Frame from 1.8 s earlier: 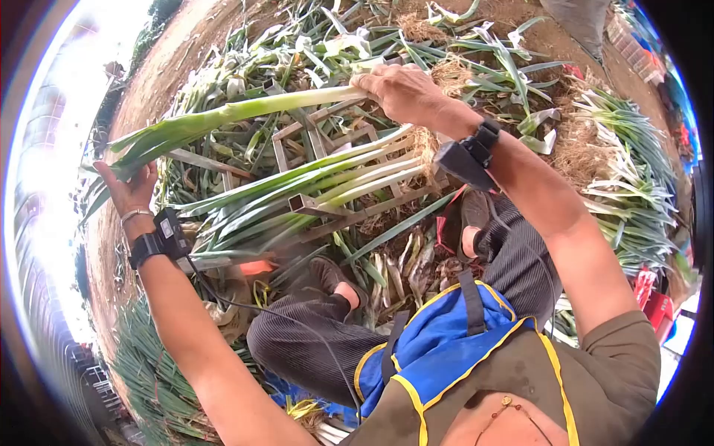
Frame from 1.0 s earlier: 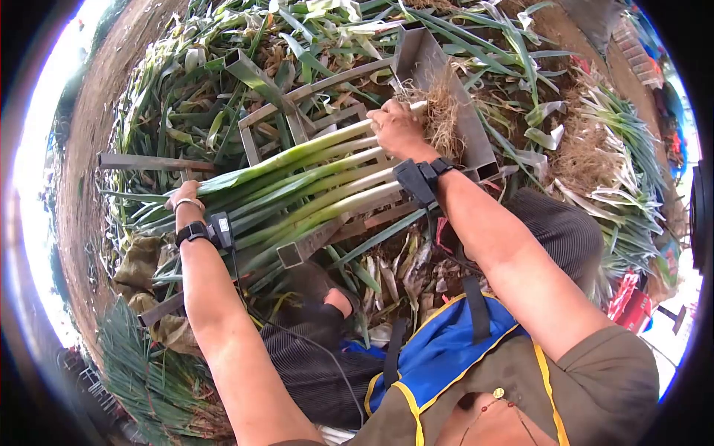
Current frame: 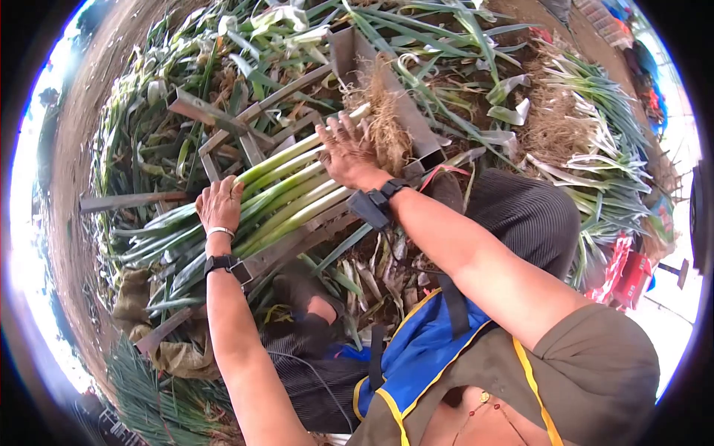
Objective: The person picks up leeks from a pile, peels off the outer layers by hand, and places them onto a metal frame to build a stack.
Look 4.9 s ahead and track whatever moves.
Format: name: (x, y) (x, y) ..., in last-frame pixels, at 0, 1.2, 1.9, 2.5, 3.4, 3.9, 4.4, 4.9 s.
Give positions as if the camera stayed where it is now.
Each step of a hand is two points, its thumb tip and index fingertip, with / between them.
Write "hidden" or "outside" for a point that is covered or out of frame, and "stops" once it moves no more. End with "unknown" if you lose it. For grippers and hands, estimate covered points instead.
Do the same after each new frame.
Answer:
leek with green leaves: (276, 163) (256, 160) stops
slender leek with roots: hidden (553, 290) (570, 278) (618, 248) (569, 222) stops
thick leek with roots: hidden hidden hidden hidden (530, 292) (530, 292) (514, 293) (517, 294)
left hand: (240, 186)/(232, 178) (180, 170)/(177, 147) (222, 177)/(209, 132) (534, 169)/(536, 78) (588, 269)/(595, 209) (588, 276)/(578, 206) (593, 279)/(579, 204) (574, 284)/(558, 210)
right hand: (319, 154)/(321, 126) (553, 305)/(556, 308) (575, 276)/(571, 277) (634, 262)/(632, 256) (537, 276)/(535, 278) (547, 270)/(539, 276) (516, 283)/(513, 285) (518, 280)/(512, 277)

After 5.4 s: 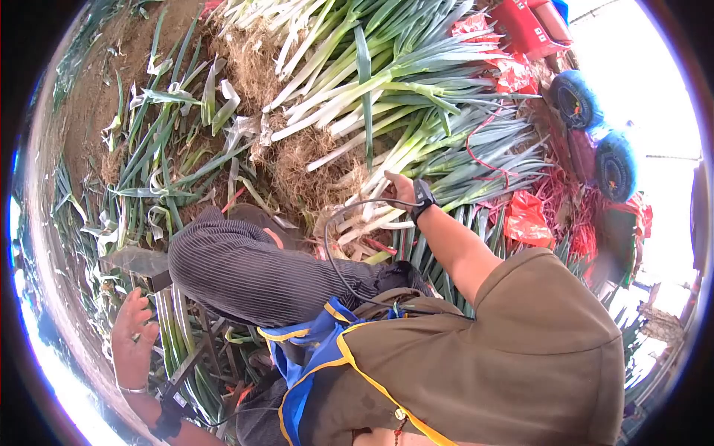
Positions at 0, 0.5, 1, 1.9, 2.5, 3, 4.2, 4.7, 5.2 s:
thick leek with roots: (399, 192) (340, 174) (106, 333) (121, 381) (146, 337) (159, 330) stops
left hand: (157, 327)/(134, 291) (158, 322)/(134, 280) (95, 363)/(125, 323) (126, 434)/(119, 418) (157, 380)/(158, 379) (168, 378)/(171, 378) (165, 340)/(156, 336) (164, 343)/(156, 337) (165, 377)/(158, 371)
right hand: (385, 169)/(386, 178) (307, 192)/(299, 198) (171, 445)/(179, 435) (134, 315)/(127, 311) (138, 308)/(138, 311) (153, 304)/(152, 306) (154, 308)/(148, 299) (83, 233)/(78, 214) (398, 157)/(397, 163)

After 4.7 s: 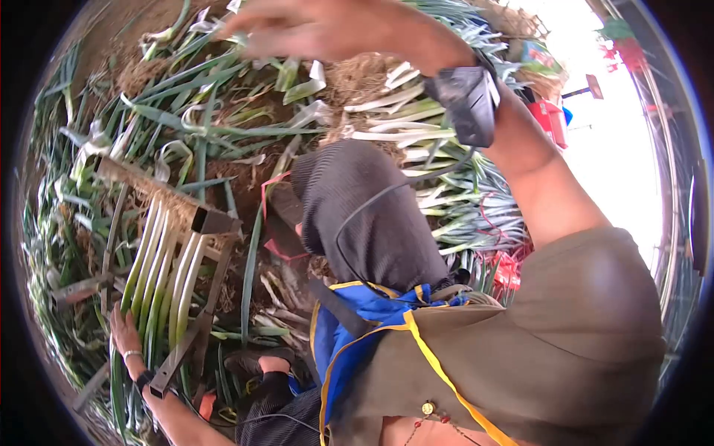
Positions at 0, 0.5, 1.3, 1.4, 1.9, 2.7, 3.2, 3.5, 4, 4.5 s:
long leek with roots: hidden (452, 226) (438, 224) (449, 208) (538, 127) outside outside (140, 443) outside outside
left hand: (126, 313)/(115, 302) (121, 361)/(109, 348) (104, 354)/(85, 333) (100, 349)/(82, 326) (69, 350)/(40, 309) unknown
right hand: (244, 56)/(227, 33) (444, 195)/(441, 200) (423, 221)/(420, 225) (435, 207)/(435, 212) (488, 117)/(473, 107) (216, 385)/(185, 374) (235, 305)/(205, 287) (165, 405)/(127, 397) outside (196, 443)/(149, 418)

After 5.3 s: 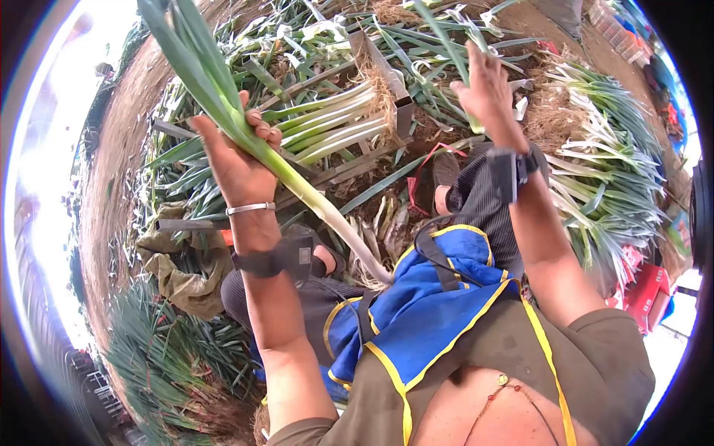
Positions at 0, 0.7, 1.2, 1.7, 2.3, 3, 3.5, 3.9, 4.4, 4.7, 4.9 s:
long leek with roots: (286, 174) (291, 148) (277, 152) (263, 155) (243, 175) (227, 165) (233, 161) (243, 145) (246, 173) (249, 168) (244, 164)
long green leek leaf: (454, 56) (428, 97) stops
pale strip of leek skin: hidden hidden hidden (317, 189) (439, 128) (410, 233) (385, 214) stops
left hand: (209, 113)/(250, 94) (194, 124)/(215, 100) (216, 110)/(187, 112) (196, 117)/(190, 121) (136, 150)/(146, 148) (133, 159)/(141, 166) (153, 152)/(156, 162) (170, 154)/(168, 151) (176, 156)/(175, 159) (181, 148)/(175, 152) (177, 148)/(170, 152)
right hand: (447, 71)/(458, 50) (335, 165)/(340, 149) (341, 174)/(342, 165) (349, 187)/(356, 176) (446, 138)/(437, 132) (384, 195)/(371, 169) (373, 143)/(372, 131) (388, 123)/(385, 117) (488, 105)/(474, 103) (388, 198)/(377, 174) (374, 180)/(375, 165)

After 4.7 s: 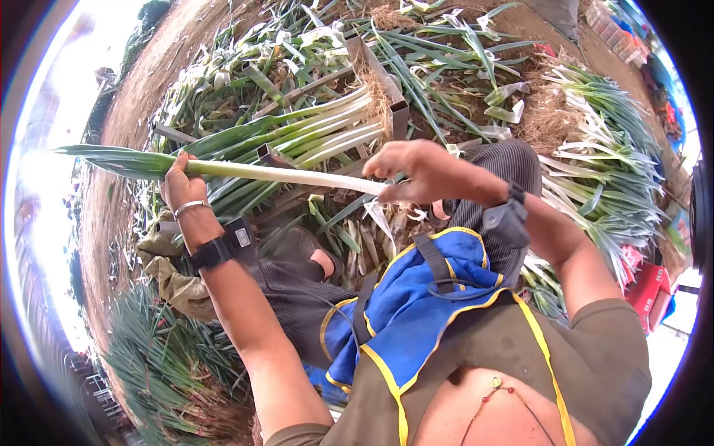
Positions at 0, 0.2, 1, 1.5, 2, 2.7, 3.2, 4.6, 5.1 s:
long leek with roots: (248, 171) (244, 167) (249, 171) (249, 171) (249, 172) (253, 169) (268, 166) (246, 99) (254, 92)
left hand: (182, 151)/(176, 154) (178, 151)/(172, 155) (188, 161)/(185, 162) (187, 166)/(186, 168) (183, 173)/(183, 177) (192, 170)/(192, 173) (216, 153)/(204, 159) (177, 114)/(182, 115) (227, 105)/(222, 96)
right hand: (382, 198)/(372, 175) (370, 182)/(370, 167) (373, 170)/(372, 156) (381, 167)/(382, 161) (378, 166)/(382, 149) (392, 151)/(394, 145) (359, 123)/(364, 115) (303, 84)/(298, 76) (306, 86)/(300, 81)

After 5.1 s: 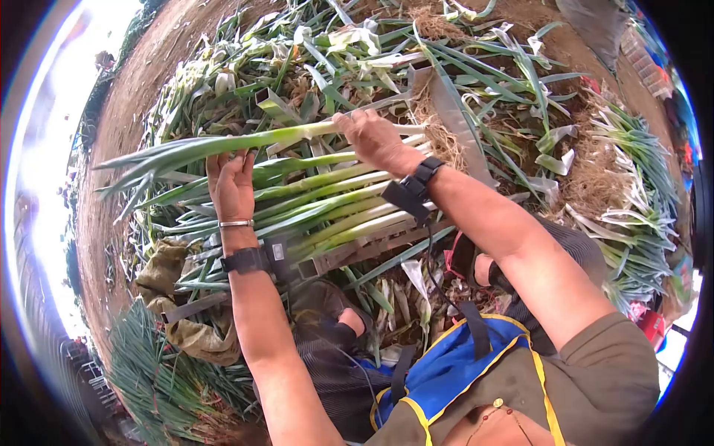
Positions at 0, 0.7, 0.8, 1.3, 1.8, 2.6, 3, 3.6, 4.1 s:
long leek with roots: (276, 136) (307, 155) (311, 156) (319, 156) (320, 161) (321, 163) (344, 156) stops
leek with curved white stem: hidden hidden hidden hidden hidden hidden hidden (573, 330) (557, 315)
left hand: (235, 156)/(227, 140) (293, 186)/(278, 181) (292, 188)/(279, 182) (271, 178)/(265, 184) (272, 177)/(260, 175) (313, 172)/(308, 158) (310, 173)/(307, 157) (279, 184)/(279, 161) (261, 191)/(261, 162)
right hand: (351, 131)/(343, 121) (359, 138)/(351, 135) (357, 139)/(350, 136) (363, 138)/(352, 137) (366, 147)/(360, 142) (329, 154)/(330, 150) (501, 51)/(488, 73) (573, 342)/(575, 340) (562, 295)/(557, 293)

